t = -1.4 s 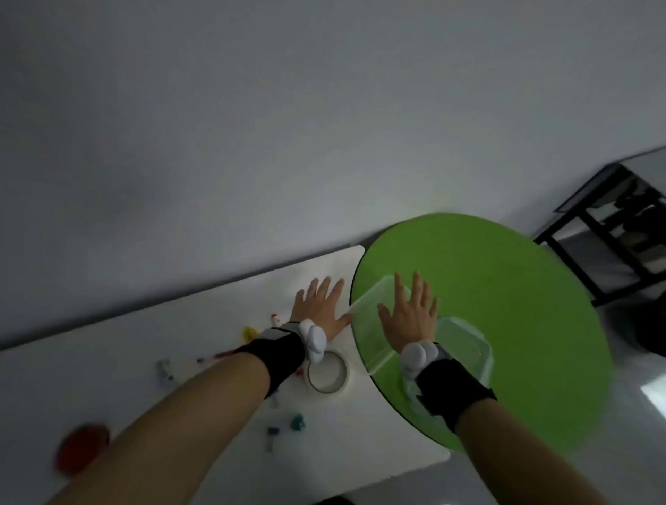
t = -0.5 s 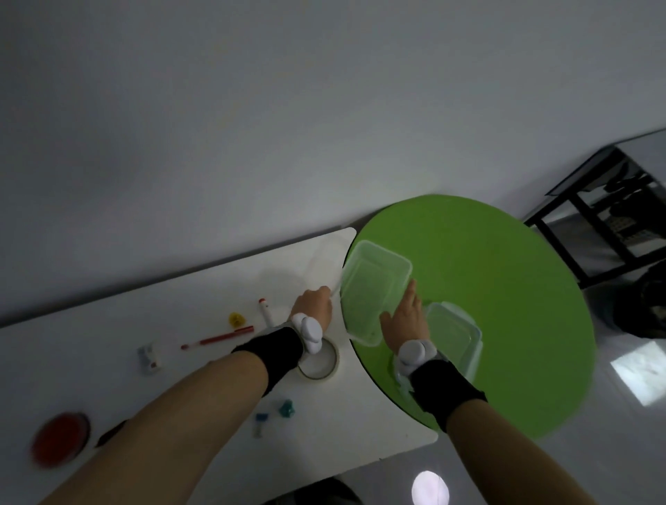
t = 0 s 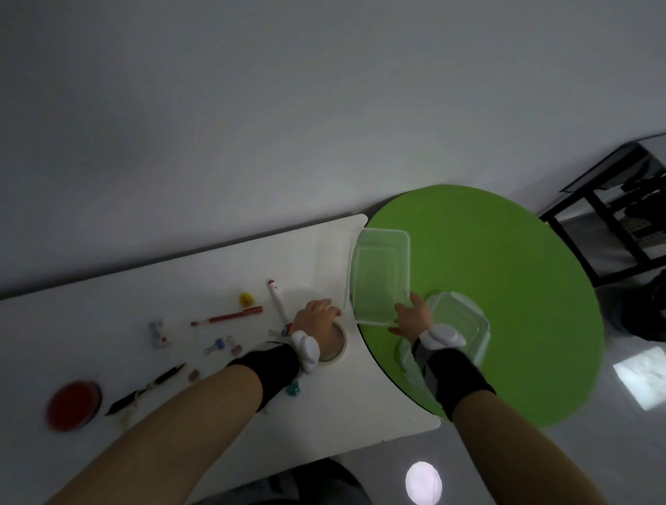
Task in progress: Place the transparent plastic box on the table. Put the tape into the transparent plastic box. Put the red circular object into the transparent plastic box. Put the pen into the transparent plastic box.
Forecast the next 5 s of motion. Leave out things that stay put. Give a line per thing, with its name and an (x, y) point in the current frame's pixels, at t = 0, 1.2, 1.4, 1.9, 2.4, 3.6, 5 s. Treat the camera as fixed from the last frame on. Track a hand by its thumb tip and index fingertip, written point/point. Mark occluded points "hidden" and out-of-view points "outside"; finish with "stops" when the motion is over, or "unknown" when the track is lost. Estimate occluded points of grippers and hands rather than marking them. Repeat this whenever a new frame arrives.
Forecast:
transparent plastic box: (379, 277) (277, 261) (237, 274) (152, 305) (107, 334) (152, 314) (323, 300)
roll of tape: (327, 342) (284, 280) (258, 290) (195, 315) (316, 332) stops
red round tin: (74, 405) (74, 405) (74, 405) (74, 405) (73, 404) (170, 329) (313, 332)
left hand: (335, 325)/(337, 309) (295, 306)/(279, 254) (268, 318)/(248, 266) (195, 338)/(169, 290) (65, 399)/(42, 373) (180, 343)/(166, 305) (280, 312)/(267, 312)
right hand: (395, 306)/(400, 292) (308, 274)/(313, 268) (275, 282)/(279, 274) (196, 302)/(203, 293) (147, 332)/(161, 318) (188, 319)/(202, 305) (353, 313)/(352, 310)

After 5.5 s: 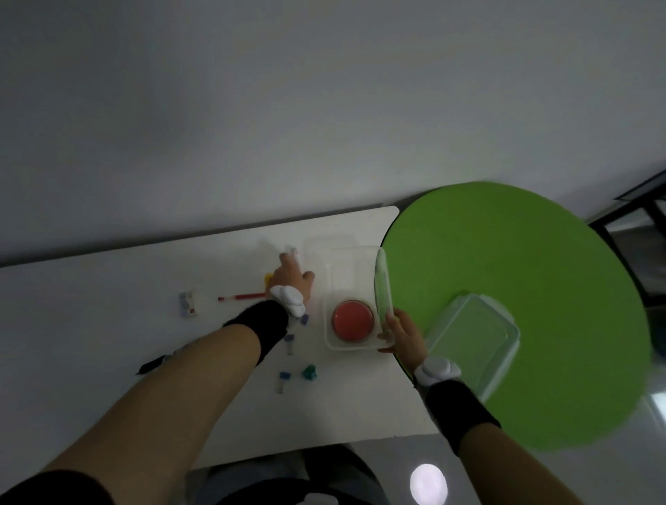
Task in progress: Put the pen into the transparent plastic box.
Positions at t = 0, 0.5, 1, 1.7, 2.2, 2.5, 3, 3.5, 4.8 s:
transparent plastic box: (356, 298) (345, 299) (344, 301) (335, 300) (332, 300) (337, 294) (334, 292) (327, 295) (323, 305)
white marker with red cap: (296, 260) (346, 271) (355, 296) (355, 311) (338, 309) stops
thin red pen: (248, 297) (248, 297) (248, 297) (248, 297) (248, 297) (248, 297) (248, 297) (263, 321) (342, 318)
left hand: (308, 273)/(289, 264) (331, 268)/(333, 263) (346, 278)/(351, 277) (354, 294)/(347, 274) (313, 267)/(318, 253) (308, 269)/(317, 254) (279, 271)/(285, 263) (254, 302)/(259, 293) (343, 306)/(348, 297)
right hand: (387, 316)/(384, 311) (375, 310)/(371, 314) (370, 313)/(369, 316) (362, 312)/(358, 315) (357, 279)/(355, 283) (353, 274)/(351, 256) (354, 274)/(350, 263) (349, 281)/(344, 273) (346, 280)/(340, 293)

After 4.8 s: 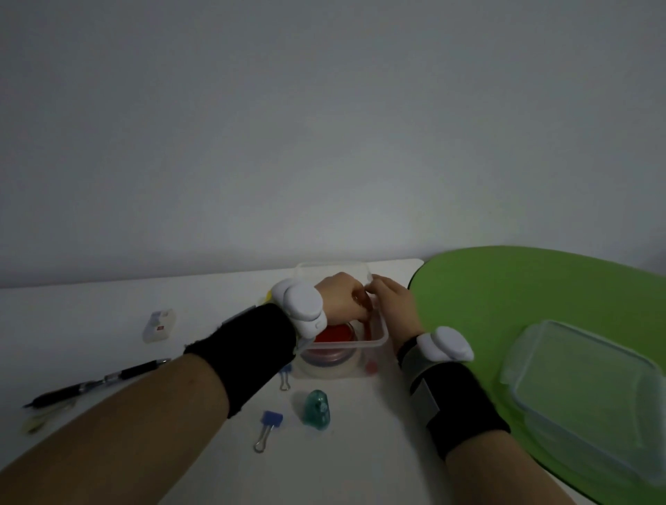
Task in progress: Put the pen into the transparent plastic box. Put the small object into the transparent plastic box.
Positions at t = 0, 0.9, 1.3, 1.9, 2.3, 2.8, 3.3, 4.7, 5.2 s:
transparent plastic box: (338, 325) (331, 325) (325, 324) (323, 324) (323, 326) (322, 330) (320, 331) stops
thin red pen: (367, 318) (345, 335) stops
small white eraser: (160, 325) (160, 325) (160, 325) (160, 320) (252, 272) (285, 297) (320, 323) stops
black pen: (99, 383) (99, 383) (99, 383) (99, 383) (99, 383) (99, 383) (99, 383) (328, 310) (336, 334)
left hand: (367, 315)/(372, 309) (243, 283)/(254, 283) (122, 334)/(134, 333) (168, 333)/(170, 309) (270, 283)/(259, 260) (337, 326)/(331, 316) (324, 274)/(322, 274) (328, 279)/(329, 280) (338, 308)/(332, 301)
right hand: (369, 290)/(363, 294) (359, 288)/(349, 295) (350, 288)/(343, 294) (348, 291)/(338, 297) (347, 292)/(339, 298) (351, 289)/(342, 294) (348, 293)/(339, 298) (347, 288)/(340, 293) (346, 288)/(339, 291)

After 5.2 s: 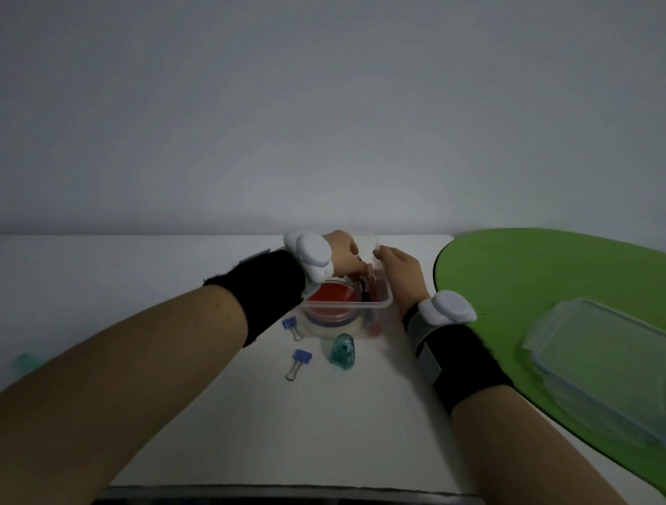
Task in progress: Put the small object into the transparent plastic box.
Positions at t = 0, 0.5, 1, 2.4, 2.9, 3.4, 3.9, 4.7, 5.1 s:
black pen: (364, 288) (360, 290) (342, 289) stops
small yellow plastic piece: (294, 261) (294, 261) (294, 261) (354, 247) (357, 259) (330, 264) stops
small dark teal plastic piece: (342, 351) (342, 351) (342, 351) (342, 351) (342, 351) (342, 351) (348, 351) (335, 254) (312, 265)
left hand: (367, 268)/(360, 263) (352, 277)/(366, 276) (297, 237)/(311, 237) (355, 248)/(357, 238) (360, 246)/(360, 240) (374, 329)/(366, 315) (354, 345)/(360, 330) (340, 251)/(339, 242) (337, 252)/(344, 241)
right hand: (375, 251)/(368, 254) (372, 252)/(364, 258) (372, 259)/(372, 270) (370, 255)/(361, 262) (369, 258)/(359, 259) (371, 259)/(367, 268) (371, 259)/(367, 267) (369, 257)/(360, 258) (369, 258)/(360, 259)

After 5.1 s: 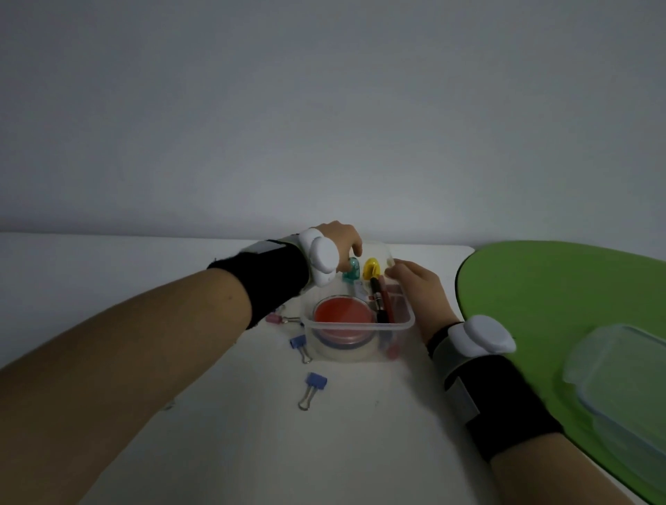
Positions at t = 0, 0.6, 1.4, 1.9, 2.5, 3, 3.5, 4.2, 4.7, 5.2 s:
transparent plastic box: (356, 305) (357, 302) (336, 306) (331, 307) (329, 310) (331, 309) (333, 307) (344, 309) stops
small mint green plastic piece: hidden hidden outside (170, 298) (312, 274) (314, 284) stops
left hand: (353, 263)/(360, 250) (243, 254)/(253, 256) (20, 405)/(39, 372) (189, 300)/(199, 285) (313, 263)/(325, 255) (306, 239)/(316, 240) (255, 308)/(263, 288) (276, 290)/(272, 288) (347, 275)/(340, 269) (288, 256)/(299, 259)
right hand: (389, 271)/(379, 273) (389, 271)/(385, 283) (367, 273)/(357, 278) (365, 274)/(358, 287) (364, 275)/(359, 280) (363, 273)/(353, 269) (371, 279)/(368, 281) (378, 277)/(366, 282) stops

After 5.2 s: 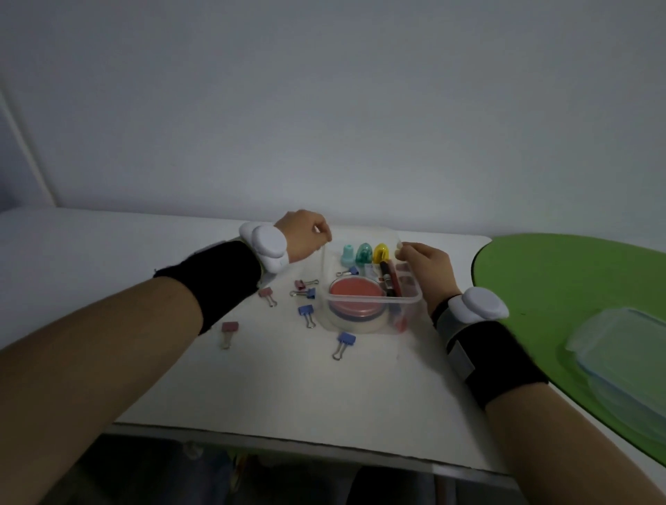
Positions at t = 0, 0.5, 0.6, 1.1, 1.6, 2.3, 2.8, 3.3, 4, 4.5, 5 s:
pink binder clip: (304, 284) (305, 285) (304, 284) (322, 280) (342, 275) (342, 275) (342, 275) (342, 275) (342, 275) (342, 275) hidden
blue binder clip: (305, 294) (305, 294) (305, 294) (305, 294) (305, 294) (336, 283) (357, 276) (356, 276) (356, 276) (356, 276) hidden
blue binder clip: (307, 313) (307, 313) (307, 313) (307, 313) (307, 313) (307, 313) (307, 313) (307, 313) (301, 315) (309, 234) (360, 276)
left hand: (322, 234)/(331, 237) (308, 287)/(308, 280) (305, 283)/(304, 278) (354, 251)/(350, 248) (307, 256)/(311, 255) (314, 239)/(310, 237) (363, 275)/(359, 266) (311, 244)/(318, 246) (296, 314)/(313, 307) (305, 239)/(306, 232) (369, 276)/(365, 264)

